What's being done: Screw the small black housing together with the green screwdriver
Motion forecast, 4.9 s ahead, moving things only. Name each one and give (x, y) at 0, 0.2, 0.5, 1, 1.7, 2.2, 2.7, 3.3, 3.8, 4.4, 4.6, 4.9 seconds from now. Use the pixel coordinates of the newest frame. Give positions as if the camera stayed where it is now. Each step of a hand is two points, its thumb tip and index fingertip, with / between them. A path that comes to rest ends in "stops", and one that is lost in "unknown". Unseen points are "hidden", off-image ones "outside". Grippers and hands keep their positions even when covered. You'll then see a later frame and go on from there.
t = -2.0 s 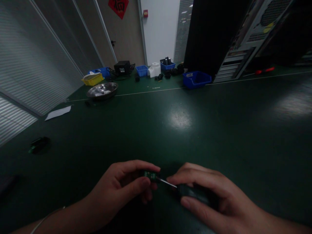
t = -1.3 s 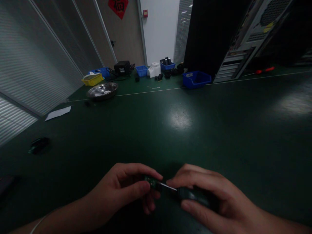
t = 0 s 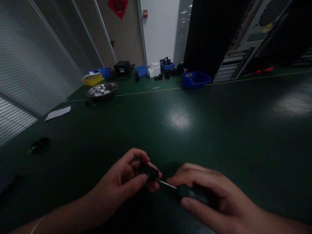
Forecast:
small black housing: (149, 172) (150, 177) (151, 181) (146, 172) (150, 174) (152, 181) (148, 180) (148, 187) (149, 186) (152, 186) (152, 187) (152, 190)
small green circuit board: hidden hidden (149, 182) (148, 179) (147, 175) (154, 182) (148, 181) (149, 189) (148, 187) (152, 186) (151, 187) (151, 191)
left hand: (151, 174)/(151, 164) (154, 182)/(152, 169) (157, 192)/(151, 171) (154, 180)/(154, 173) (149, 182)/(160, 156) (151, 189)/(168, 173) (150, 182)/(165, 176) (152, 190)/(166, 185) (149, 187)/(164, 186) (153, 186)/(167, 185) (152, 188)/(168, 187) (152, 189)/(167, 190)
right hand: (182, 200)/(166, 185) (173, 199)/(161, 181) (171, 202)/(161, 188) (185, 203)/(169, 186) (184, 201)/(166, 184) (186, 199)/(169, 184) (184, 197)/(167, 183) (185, 204)/(166, 189) (186, 205)/(167, 192) (184, 204)/(167, 192) (184, 203)/(166, 193) (183, 208)/(165, 200)

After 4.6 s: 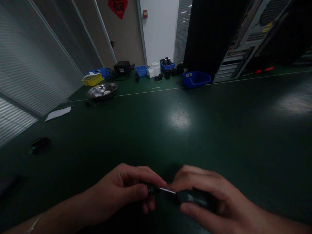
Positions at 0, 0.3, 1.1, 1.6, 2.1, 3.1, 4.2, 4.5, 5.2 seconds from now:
green screwdriver: (189, 197) (190, 199) (190, 196) (188, 184) (187, 222) outside (196, 203) (196, 204) (205, 203)
small black housing: (151, 189) (151, 192) (150, 188) (147, 190) (147, 160) (154, 180) (154, 202) (156, 204) (120, 132)
small green circuit board: (151, 189) (150, 193) (148, 189) (156, 196) (157, 201) hidden (166, 206) (166, 206) hidden
left hand: (151, 190)/(167, 188) (151, 191)/(166, 192) (150, 191)/(166, 187) (157, 222)/(163, 162) (147, 158)/(152, 154) (156, 185)/(160, 176) (170, 220)/(171, 207) (169, 221)/(173, 207) (118, 136)/(121, 131)
right hand: (183, 205)/(165, 195) (182, 210)/(165, 202) (183, 206)/(167, 196) (182, 188)/(170, 181) (185, 222)/(161, 213) outside (174, 206)/(174, 218) (175, 213)/(176, 221) (183, 212)/(184, 220)

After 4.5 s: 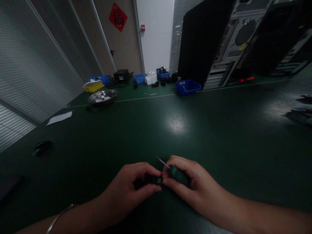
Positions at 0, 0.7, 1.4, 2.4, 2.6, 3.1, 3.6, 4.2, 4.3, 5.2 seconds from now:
green screwdriver: (177, 174) (183, 172) (189, 176) (171, 166) (172, 167) (172, 169) (171, 167) (171, 166) (171, 166) (172, 169)
small black housing: (151, 179) (124, 130) hidden (143, 158) (145, 160) (147, 164) stops
small green circuit board: (158, 180) hidden hidden (143, 158) (144, 161) (145, 165) stops
left hand: (160, 189)/(163, 181) (122, 133)/(125, 128) unknown
right hand: (164, 181)/(164, 184) (169, 179)/(169, 183) (179, 183)/(178, 185) (171, 175)/(156, 162) (170, 175)/(155, 162) (168, 177)/(152, 163) (169, 179)/(154, 163) (169, 176)/(154, 161) (169, 174)/(155, 159) (173, 178)/(155, 164)

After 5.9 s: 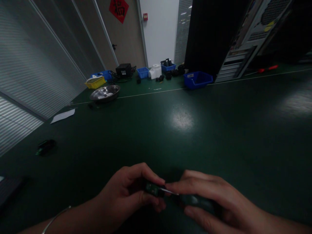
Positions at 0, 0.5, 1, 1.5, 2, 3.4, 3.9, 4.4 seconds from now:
small black housing: (154, 190) (155, 183) (154, 184) (151, 175) (150, 175) (153, 178) (155, 182) (155, 183)
small green circuit board: (152, 189) (152, 183) hidden hidden hidden (153, 178) (154, 182) (154, 183)
left hand: (161, 199)/(164, 189) (162, 194)/(167, 185) (162, 198)/(160, 181) (157, 185)/(154, 164) (155, 184)/(152, 168) (151, 178)/(163, 174) (150, 178)/(165, 183) (150, 175)/(168, 183)

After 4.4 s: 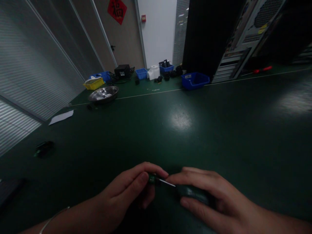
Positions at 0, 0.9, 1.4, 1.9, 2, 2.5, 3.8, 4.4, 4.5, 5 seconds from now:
green screwdriver: (189, 192) (193, 181) (190, 211) (195, 191) (196, 183) (194, 193) (192, 196) (192, 196) (193, 198) (192, 193)
small black housing: (153, 179) (155, 194) (154, 178) (160, 181) (161, 183) (165, 194) (166, 201) (167, 205) (167, 204) (165, 195)
small green circuit board: (152, 179) (167, 201) (172, 195) (177, 189) (178, 188) (175, 199) hidden hidden hidden (171, 196)
left hand: (148, 172)/(166, 179) (158, 208)/(165, 191) (159, 183)/(159, 174) (160, 189)/(164, 179) (161, 190)/(164, 180) (165, 203)/(171, 193) (171, 211)/(180, 203) (174, 218)/(181, 208) (174, 215)/(181, 207) (171, 208)/(171, 196)
right hand: (184, 203)/(164, 186) (185, 184)/(172, 170) (189, 216)/(174, 217) (184, 200)/(174, 195) (182, 189)/(177, 182) (180, 201)/(175, 192) (178, 212)/(172, 196) (178, 212)/(170, 192) (178, 215)/(171, 194) (178, 204)/(171, 187)

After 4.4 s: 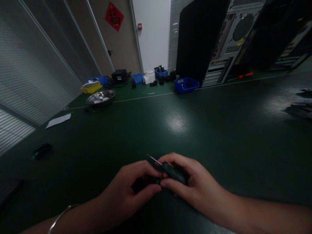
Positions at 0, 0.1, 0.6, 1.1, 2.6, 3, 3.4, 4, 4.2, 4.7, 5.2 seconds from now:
green screwdriver: (171, 171) (171, 171) (172, 169) (173, 169) (182, 161) (182, 157) (181, 158) (167, 160) (166, 166) (168, 167) (169, 169)
small black housing: (154, 180) (154, 179) (152, 174) (153, 177) (104, 123) (100, 123) (114, 124) (143, 162) (142, 164) stops
small green circuit board: hidden hidden (158, 175) (157, 178) hidden hidden hidden (141, 162) (142, 164) stops
left hand: (159, 189)/(164, 181) (158, 186)/(164, 180) (157, 182)/(158, 174) (157, 186)/(157, 176) (106, 121)/(108, 119) (99, 118)/(100, 117) (114, 127)/(117, 124) (144, 164)/(151, 161) (145, 167)/(153, 161) (145, 168)/(153, 161) (144, 170)/(153, 161)
right hand: (161, 183)/(156, 169) (161, 184)/(156, 170) (162, 178)/(157, 166) (162, 177)/(157, 166) (172, 164)/(167, 158) (172, 162)/(167, 155) (171, 163)/(166, 156) (166, 171)/(155, 155) (166, 175)/(152, 162) (166, 177)/(152, 163) (166, 179)/(152, 167)

